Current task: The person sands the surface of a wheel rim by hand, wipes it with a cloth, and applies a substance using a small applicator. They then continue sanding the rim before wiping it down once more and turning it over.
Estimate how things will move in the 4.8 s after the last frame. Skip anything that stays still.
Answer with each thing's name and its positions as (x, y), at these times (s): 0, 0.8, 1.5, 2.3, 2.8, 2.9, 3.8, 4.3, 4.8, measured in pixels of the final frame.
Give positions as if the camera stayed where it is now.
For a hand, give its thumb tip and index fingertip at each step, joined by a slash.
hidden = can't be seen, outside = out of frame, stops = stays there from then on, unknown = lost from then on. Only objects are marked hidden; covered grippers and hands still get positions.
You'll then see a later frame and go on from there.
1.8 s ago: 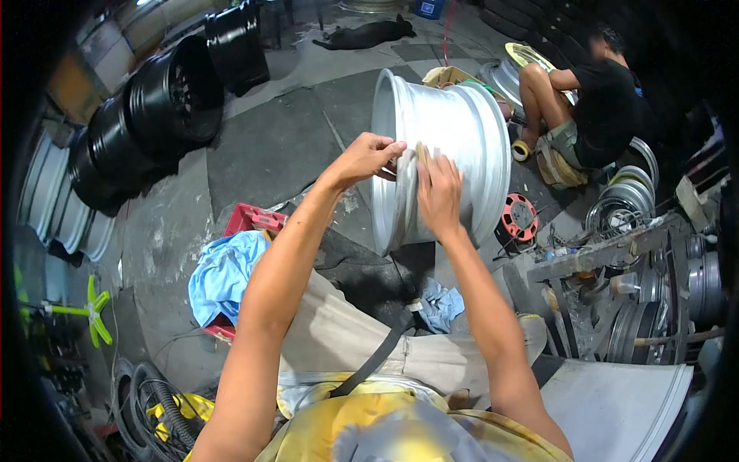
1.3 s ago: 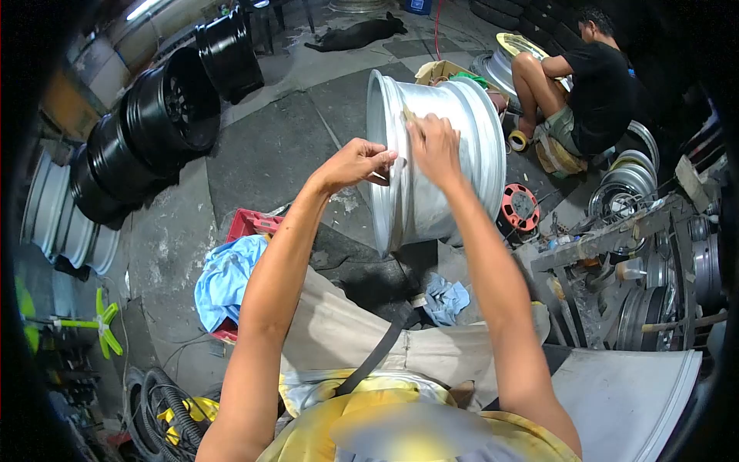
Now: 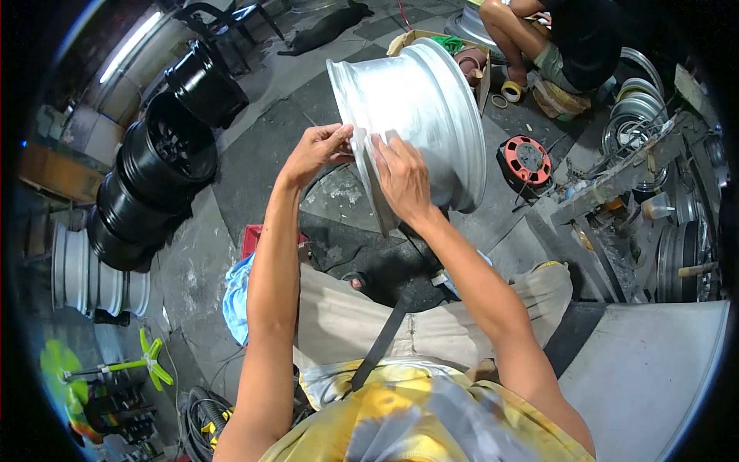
small folded sandpaper piece: (379, 139) (359, 111) (413, 131) (409, 131) (415, 111) (415, 114) (425, 135) (404, 110) (432, 130)
left hand: (349, 128)/(360, 137) (339, 114)/(355, 136) (357, 134)/(358, 149) stops
right hand: (378, 159)/(379, 143) (364, 131)/(358, 111) (409, 149)/(399, 127) (409, 144)/(399, 125) (411, 134)/(401, 113) (412, 137)/(403, 118) (418, 158)/(408, 136) (401, 140)/(392, 118) (425, 143)/(424, 124)

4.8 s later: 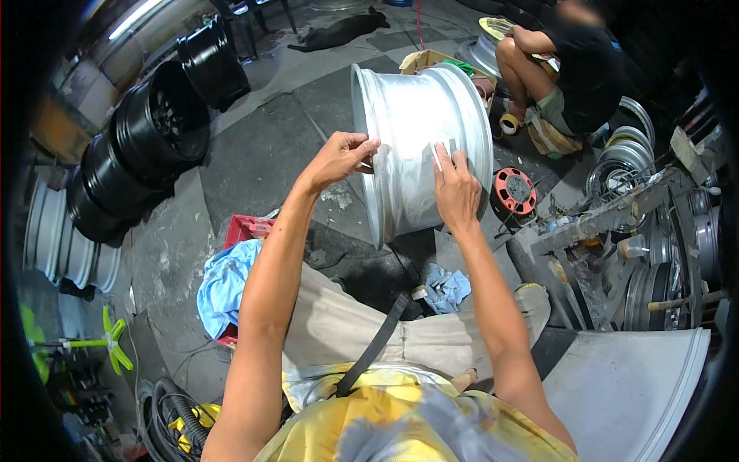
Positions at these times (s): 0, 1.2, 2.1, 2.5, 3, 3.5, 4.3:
small blue cloth: (446, 289) (446, 289) (446, 289) (446, 289) (446, 289) (442, 288) (454, 166)
small folded sandpaper piece: (441, 151) (433, 134) (437, 133) (439, 130) (396, 244) (373, 274) (373, 274)
left hand: (380, 141)/(379, 156) (379, 139)/(381, 152) (381, 140)/(379, 157) (380, 136)/(376, 156) (365, 102)/(367, 123) (361, 102)/(364, 122) (375, 132)/(379, 146)
right hand: (439, 163)/(440, 145) (431, 153)/(430, 131) (436, 139)/(432, 124) (442, 142)/(437, 126) (404, 256)/(397, 246) (446, 304)/(439, 280) (461, 201)/(462, 169)

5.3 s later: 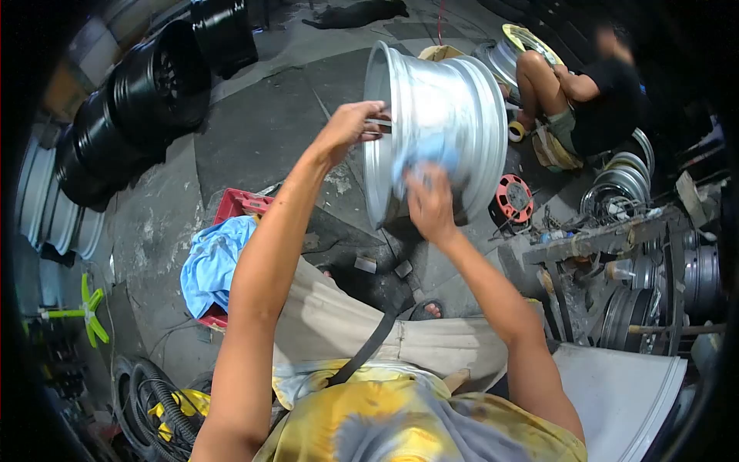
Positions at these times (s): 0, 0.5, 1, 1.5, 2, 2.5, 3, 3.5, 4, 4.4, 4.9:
silver wheel rim: (435, 133) (436, 126) (433, 123) (436, 128) (440, 133) (441, 144) (443, 151) (446, 150) (447, 153) (449, 159) (451, 169)
small blue cloth: (425, 158) (466, 83) (437, 154) (410, 202) (440, 172) (452, 86) (478, 130) (432, 150) (448, 222) (430, 278) (441, 280)
left hand: (379, 104)/(390, 112) (392, 109)/(383, 129) (399, 119)/(392, 137) (386, 98)/(392, 126) (402, 138)/(390, 149) (404, 168)/(388, 175) (401, 203)/(389, 199) (405, 211)/(389, 204) (404, 157)/(400, 161) (402, 96)/(412, 116) (412, 89)/(444, 107)
right hand: (415, 190)/(407, 179) (465, 94)/(460, 75) (437, 159)/(436, 144) (396, 217)/(393, 205) (427, 193)/(429, 170) (435, 97)/(431, 76) (470, 152)/(464, 125) (425, 183)/(415, 158) (443, 240)/(436, 229) (434, 277)/(430, 273) (438, 281)/(438, 272)

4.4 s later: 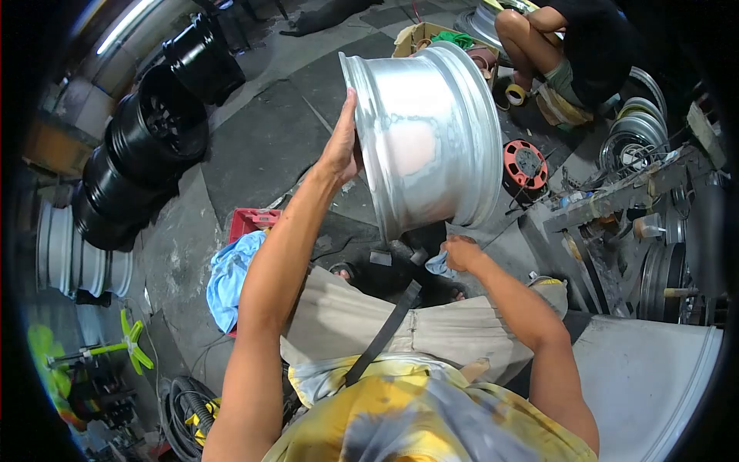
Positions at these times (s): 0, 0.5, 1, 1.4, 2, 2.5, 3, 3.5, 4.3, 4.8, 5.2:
small blue cloth: (441, 263) (459, 263) (465, 266) stops
small folded sandpaper piece: (380, 258) (380, 258) (380, 258) (385, 254) (447, 201) (445, 170) (427, 157) (420, 161) (411, 149) (409, 151) (397, 140)
left hand: (352, 89)/(381, 104) (360, 79)/(404, 87) (351, 77)/(403, 84) (348, 81)/(383, 84) (356, 97)/(399, 97) (355, 96)/(395, 97) (356, 98)/(396, 100) (353, 98)/(387, 99) (358, 103)/(394, 106) (357, 104)/(390, 106) (361, 110)/(392, 115)
right hand: (449, 261)/(445, 257) (458, 264)/(458, 254) (398, 260)/(391, 248) (387, 268)/(390, 254) (454, 218)/(452, 217) (447, 171)/(443, 165) (428, 176)/(423, 153) (419, 166)/(413, 147) (408, 159)/(404, 141) (412, 165)/(406, 146) (395, 165)/(384, 142)

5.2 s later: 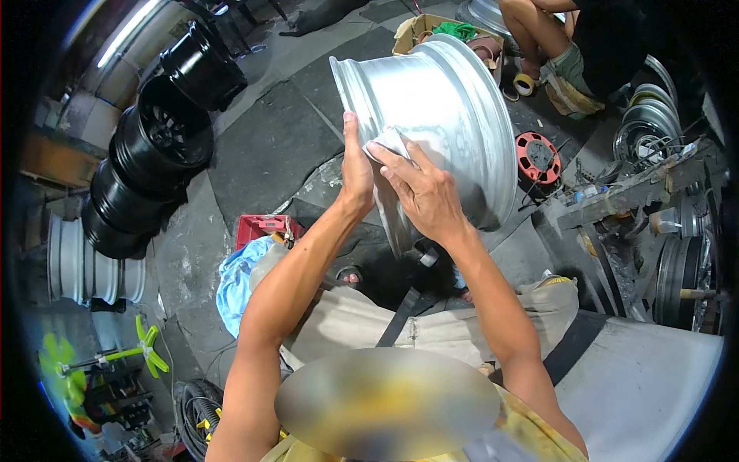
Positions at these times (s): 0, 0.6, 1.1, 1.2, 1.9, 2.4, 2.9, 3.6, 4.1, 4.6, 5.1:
small folded sandpaper piece: (387, 144) (393, 159) (388, 159) (389, 171) (414, 162) (416, 161) (411, 162) (400, 145) (400, 157) (395, 145) (391, 141)
left hand: (349, 114)/(386, 115) (346, 110)/(381, 111) (343, 109)/(383, 110) (342, 109)/(383, 109) (347, 107)/(382, 105) (380, 126)/(375, 128) (389, 147)/(380, 133) (343, 118)/(384, 140) (347, 122)/(383, 150) stops
right hand: (389, 171)/(375, 146) (392, 190)/(380, 163) (389, 189)/(375, 164) (391, 196)/(377, 171) (409, 183)/(401, 161) (411, 180)/(408, 154) (413, 183)/(409, 159) (397, 159)/(391, 144) (397, 164)/(393, 151) (393, 163)/(389, 147) (393, 161)/(384, 144)

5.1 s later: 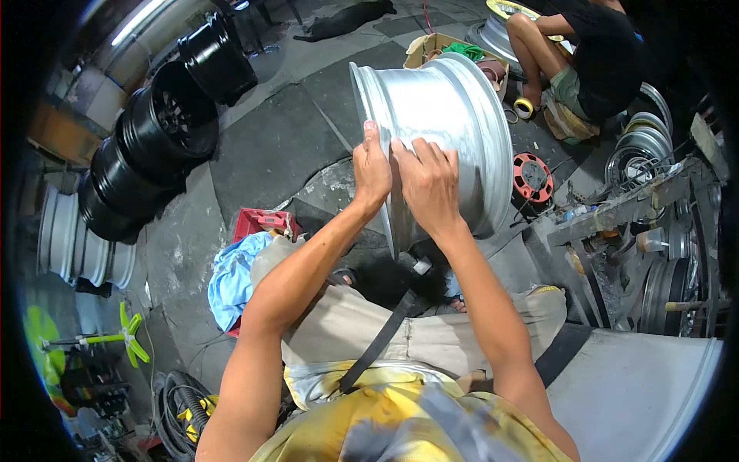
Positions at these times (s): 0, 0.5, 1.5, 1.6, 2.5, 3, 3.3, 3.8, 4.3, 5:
small folded sandpaper piece: (404, 144) (416, 160) (416, 144) (412, 133) (429, 177) (403, 134) (411, 157) (422, 162) (412, 134) (413, 141)
right hand: (403, 163)/(397, 146) (406, 169)/(406, 152) (411, 153)/(408, 142) (409, 145)/(406, 137) (428, 187)/(423, 180) (403, 149)/(393, 135) (410, 173)/(402, 159) (418, 171)/(413, 155) (410, 148)/(407, 133) (412, 157)/(409, 141)

